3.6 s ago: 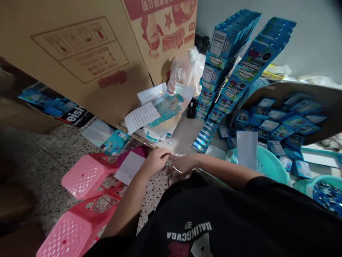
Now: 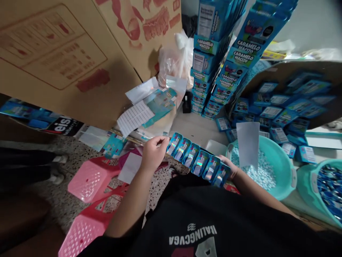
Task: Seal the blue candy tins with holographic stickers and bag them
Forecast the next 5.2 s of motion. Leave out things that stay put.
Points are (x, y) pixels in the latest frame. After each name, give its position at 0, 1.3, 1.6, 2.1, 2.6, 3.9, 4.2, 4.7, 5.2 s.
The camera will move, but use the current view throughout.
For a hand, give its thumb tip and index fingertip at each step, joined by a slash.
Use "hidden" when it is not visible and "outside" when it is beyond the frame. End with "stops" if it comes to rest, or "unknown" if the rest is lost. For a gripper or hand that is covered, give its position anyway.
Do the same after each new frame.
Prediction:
clear plastic bag: (160, 132) (177, 118) (178, 109) (184, 93) (177, 121) (184, 138) stops
pack of six blue candy tins: (197, 161) (198, 155) (198, 157) (205, 155) (184, 151) (190, 155) (190, 155) (188, 151) (188, 152)
left hand: (168, 138)/(170, 141) (168, 128)/(170, 130) (159, 130)/(162, 122) (184, 133)/(185, 128) (171, 140)/(180, 140) unknown
right hand: (210, 154)/(204, 159) (211, 169)/(198, 159) (210, 174)/(198, 158) (213, 168)/(195, 156) (191, 167)/(185, 161) (194, 143)/(191, 140) (194, 145)/(192, 143) stops

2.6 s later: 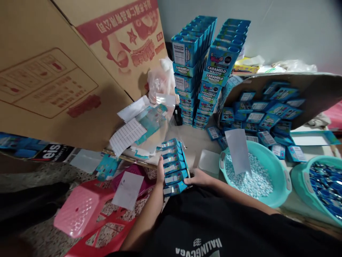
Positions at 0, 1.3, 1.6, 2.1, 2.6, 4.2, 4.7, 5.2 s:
clear plastic bag: (167, 136) (178, 150) (179, 152) (178, 151) (177, 151) (185, 162) (185, 163) (187, 167)
pack of six blue candy tins: (174, 167) (184, 170) (185, 170) (184, 169) (184, 168) (186, 169) (185, 166) (187, 169)
right hand: (184, 182)/(179, 175) (188, 155)/(185, 152) (188, 157)/(186, 155) (189, 157)/(187, 156) (188, 156)/(187, 156) (195, 170)/(196, 172) unknown

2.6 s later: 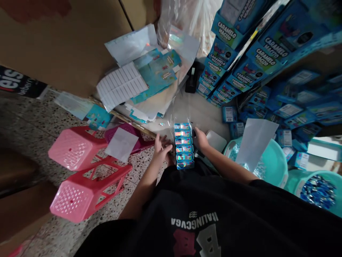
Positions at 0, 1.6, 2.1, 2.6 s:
clear plastic bag: (182, 125) (187, 139) (187, 140) (187, 145)
left hand: (173, 147)/(166, 135) (175, 146)/(176, 148) (174, 163)/(174, 160) (174, 170)/(176, 152)
right hand: (192, 134)/(190, 134) (194, 150)/(195, 152) unknown

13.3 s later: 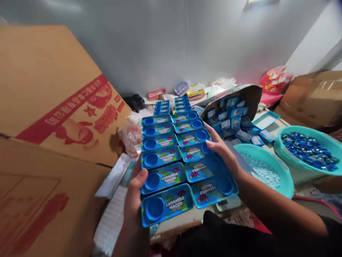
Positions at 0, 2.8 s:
double-row stack of blue candy tins: (182, 164) (184, 195)
right hand: (206, 143)/(199, 123) (207, 182)/(204, 181)

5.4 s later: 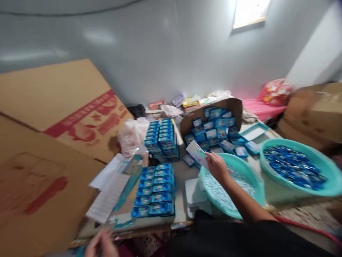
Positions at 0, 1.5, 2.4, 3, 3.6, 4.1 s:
white sticker backing sheet: (199, 155) (176, 180) (199, 180) (199, 180) (199, 180) (201, 157)
small holographic sticker strip: hidden (127, 216) (126, 222) (134, 213) (138, 213) (138, 213)
left hand: (118, 230)/(116, 224) (128, 219)/(127, 214) (120, 220)/(125, 215) (129, 212)/(132, 209) (136, 220)/(139, 218) (110, 208)/(108, 206)
right hand: (207, 158)/(203, 155) (185, 171)/(187, 172) (134, 219)/(135, 222) (140, 211)/(138, 214) (157, 197)/(163, 199) (219, 173)/(214, 166)

